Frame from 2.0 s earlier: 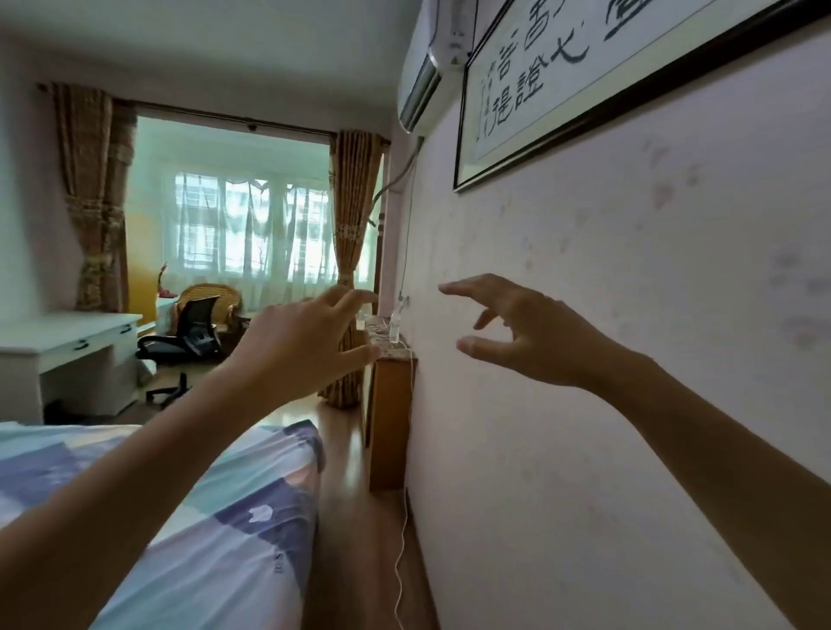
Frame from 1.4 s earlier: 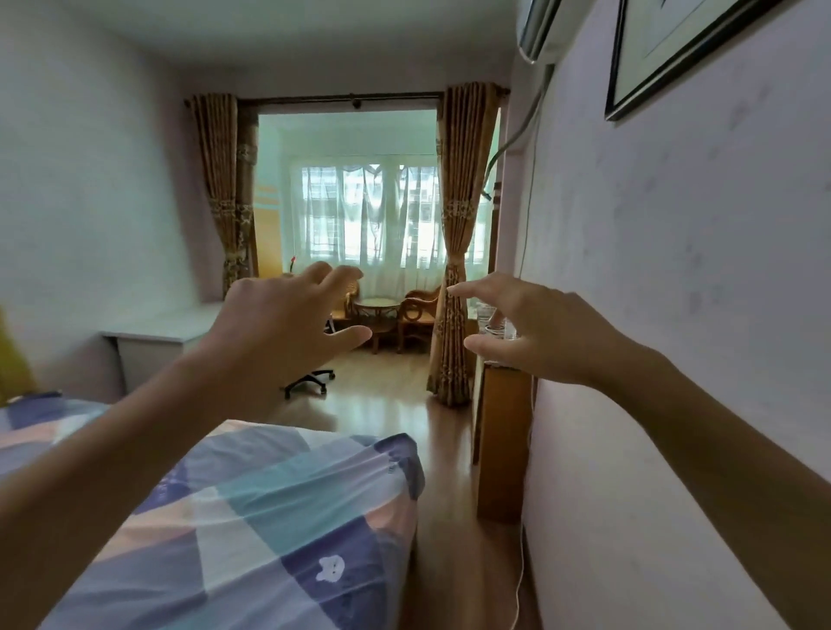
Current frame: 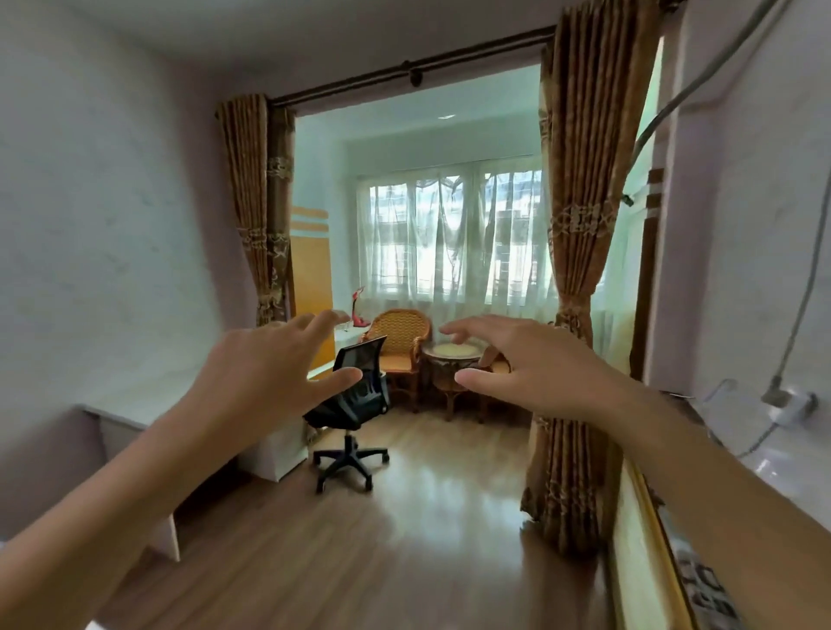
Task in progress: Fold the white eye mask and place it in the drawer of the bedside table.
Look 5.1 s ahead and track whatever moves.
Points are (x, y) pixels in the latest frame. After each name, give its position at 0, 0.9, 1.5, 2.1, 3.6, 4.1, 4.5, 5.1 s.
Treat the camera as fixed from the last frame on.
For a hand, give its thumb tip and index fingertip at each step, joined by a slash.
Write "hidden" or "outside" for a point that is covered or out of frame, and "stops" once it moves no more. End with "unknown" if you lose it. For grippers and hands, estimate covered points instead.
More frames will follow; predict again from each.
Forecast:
left hand: (373, 367)/(363, 295) (295, 323)/(275, 301) (198, 346)/(170, 324) (64, 378)/(32, 363) outside outside outside outside
right hand: (451, 372)/(431, 321) (337, 310)/(322, 295) (243, 328)/(225, 315) (100, 354)/(75, 346) outside outside outside outside

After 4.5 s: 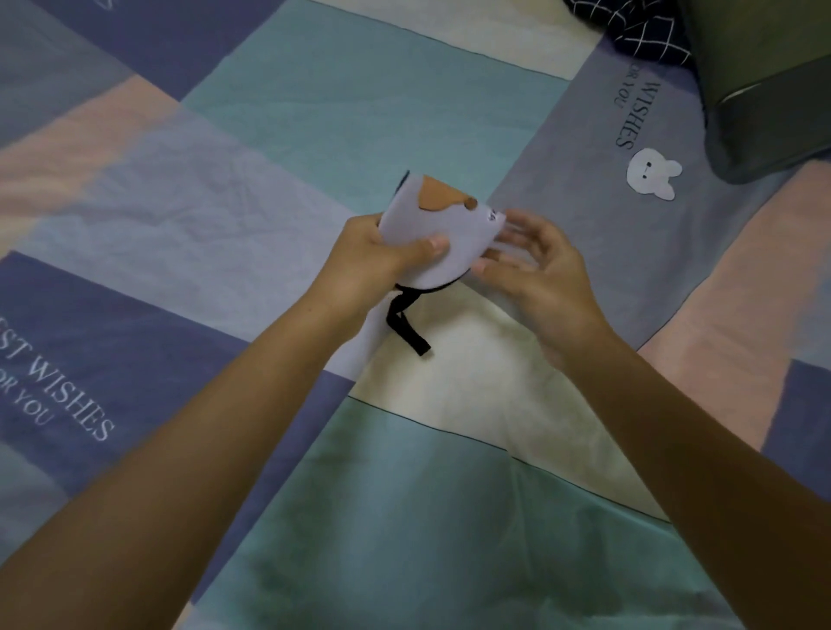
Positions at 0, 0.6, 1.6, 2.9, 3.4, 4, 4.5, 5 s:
white eye mask with cartoon print: (439, 234) (362, 209) (377, 236) (441, 282) (440, 281) (398, 281) hidden hidden
left hand: (441, 244)/(438, 230) (379, 213)/(368, 203) (384, 242)/(376, 231) (464, 282)/(465, 270) (464, 312)/(442, 250) (365, 230)/(371, 219) unknown
right hand: (475, 267)/(495, 223) (477, 244)/(472, 278) (510, 273)/(509, 232) (444, 299)/(442, 260) (456, 271)/(426, 259) (415, 276)/(477, 164) unknown

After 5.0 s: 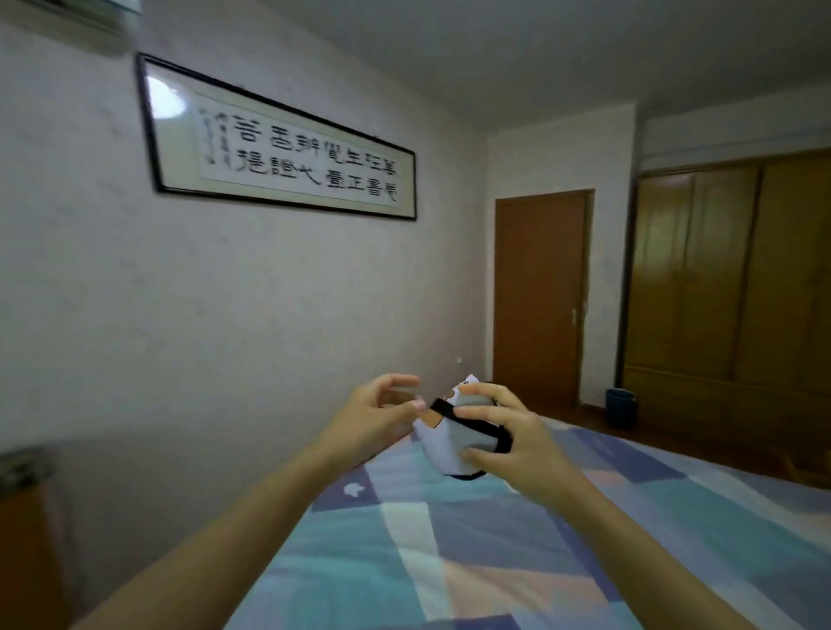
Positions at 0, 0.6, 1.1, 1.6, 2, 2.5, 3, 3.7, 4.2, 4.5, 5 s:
white eye mask with cartoon print: (458, 433) (46, 395) (41, 338) (71, 320) (147, 305) (235, 295) (315, 291) (403, 286) (438, 283) (470, 282) (521, 281)
left hand: (423, 407)/(423, 387) outside outside (8, 330)/(16, 311) (105, 316)/(114, 302) (212, 303)/(218, 292) (301, 297)/(307, 289) (388, 287)/(394, 280) (427, 280)/(431, 274) (460, 285)/(465, 281) (508, 282)/(513, 280)
right hand: (464, 456)/(451, 413) (53, 411)/(30, 380) (46, 344)/(31, 331) (74, 324)/(66, 316) (149, 309)/(144, 302) (235, 297)/(235, 292) (315, 293)/(315, 289) (404, 288)/(403, 283) (437, 284)/(437, 281) (469, 284)/(469, 280) (520, 283)/(521, 280)

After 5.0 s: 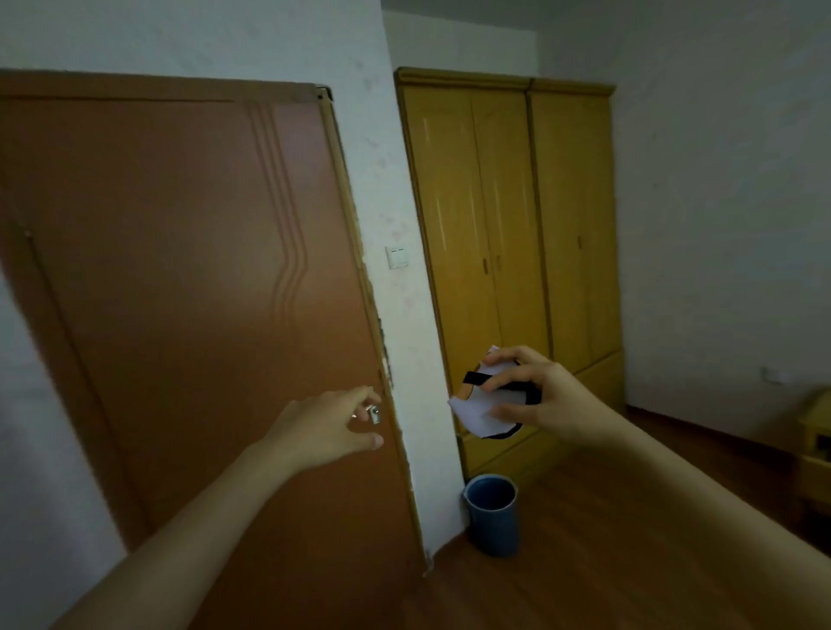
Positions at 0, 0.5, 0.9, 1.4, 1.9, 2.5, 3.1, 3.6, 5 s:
white eye mask with cartoon print: (491, 397) (679, 348) (770, 324) (816, 337) outside outside outside outside hidden
wooden bedside table drawer: (815, 473) (815, 473) (815, 473) (815, 473) (815, 473) (815, 473) (815, 473) (815, 473) outside
left hand: (389, 438)/(384, 403) (603, 352)/(604, 343) (699, 329)/(703, 322) (775, 338)/(778, 339) outside outside outside outside outside
right hand: (494, 410)/(481, 392) (680, 354)/(670, 341) (774, 326)/(767, 315) (820, 337)/(814, 330) outside outside outside outside outside

